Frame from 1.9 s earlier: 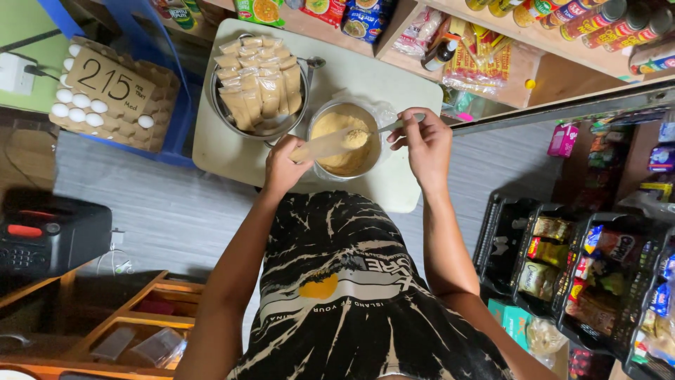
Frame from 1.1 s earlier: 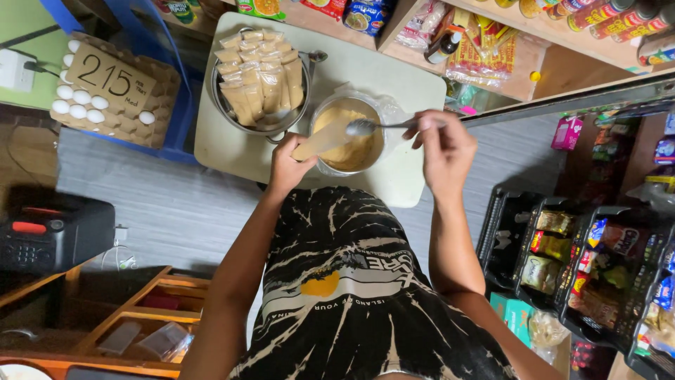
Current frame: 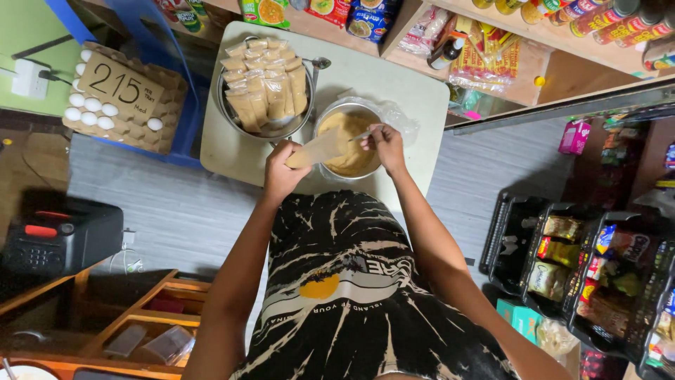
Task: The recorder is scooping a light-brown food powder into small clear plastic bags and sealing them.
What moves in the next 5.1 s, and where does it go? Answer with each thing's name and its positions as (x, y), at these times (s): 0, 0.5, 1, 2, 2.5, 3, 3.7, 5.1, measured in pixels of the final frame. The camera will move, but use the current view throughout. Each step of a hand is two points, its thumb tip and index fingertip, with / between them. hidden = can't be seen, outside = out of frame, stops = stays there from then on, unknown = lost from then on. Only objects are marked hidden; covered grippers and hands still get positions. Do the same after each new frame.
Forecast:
metal spoon: (360, 136) (407, 125) (386, 134) (376, 141) (355, 150) (378, 127) (386, 132) (350, 141)
right hand: (373, 126)/(368, 128) (445, 109)/(434, 114) (411, 121)/(405, 122) (388, 129)/(386, 128) (359, 141)/(361, 145) (402, 117)/(394, 119) (414, 115)/(407, 119) (355, 132)/(351, 135)

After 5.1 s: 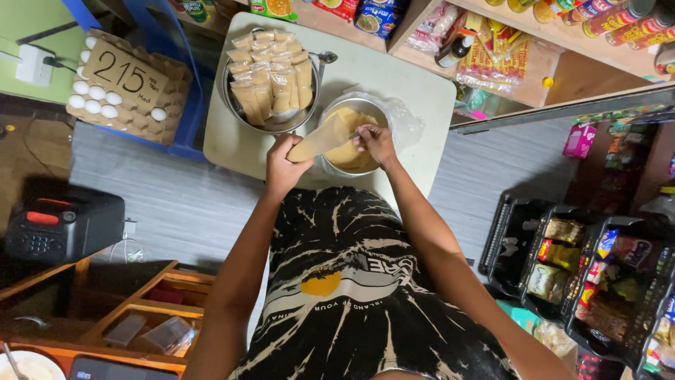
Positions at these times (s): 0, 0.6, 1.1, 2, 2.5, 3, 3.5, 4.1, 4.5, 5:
small clear plastic bag of brown powder: (317, 140) (329, 140) (333, 146) (321, 138) (319, 142) (330, 143) (336, 144) (351, 114) (365, 111) (372, 88)
metal spoon: (354, 137) (408, 120) (373, 135) (365, 134) (375, 129) (408, 121) (375, 135) hidden hidden hidden
left hand: (312, 154)/(302, 145) (319, 152)/(310, 143) (326, 157)/(318, 144) (314, 154)/(306, 145) (311, 157)/(302, 146) (319, 154)/(312, 143) (329, 156)/(322, 144) (360, 139)/(356, 124) (369, 135)/(361, 109) (360, 83)/(362, 81)
right hand: (360, 128)/(355, 131) (444, 105)/(434, 109) (395, 122)/(391, 122) (369, 125)/(366, 126) (398, 117)/(389, 119) (444, 99)/(433, 105) (392, 134)/(391, 129) (391, 118)/(392, 106) (378, 114)/(384, 111) (383, 102)/(386, 88)

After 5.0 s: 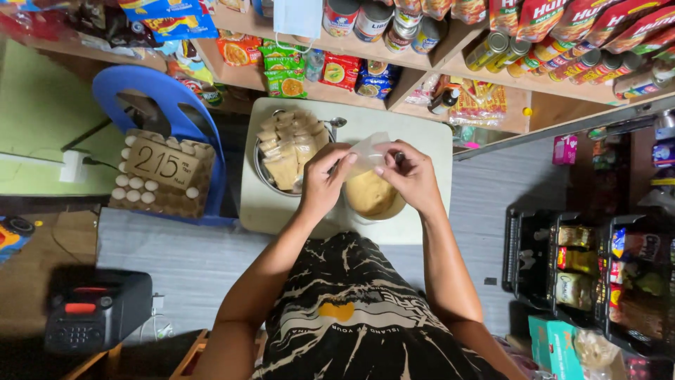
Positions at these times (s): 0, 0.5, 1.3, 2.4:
small clear plastic bag of brown powder: (364, 158) (359, 171) (371, 154) (373, 128)
left hand: (352, 156)/(354, 154) (351, 161)/(359, 150) (368, 165)/(372, 148) (370, 159)/(364, 128)
right hand: (375, 168)/(376, 156) (376, 169)/(375, 163) (394, 155)/(391, 142) (379, 172)/(387, 159)

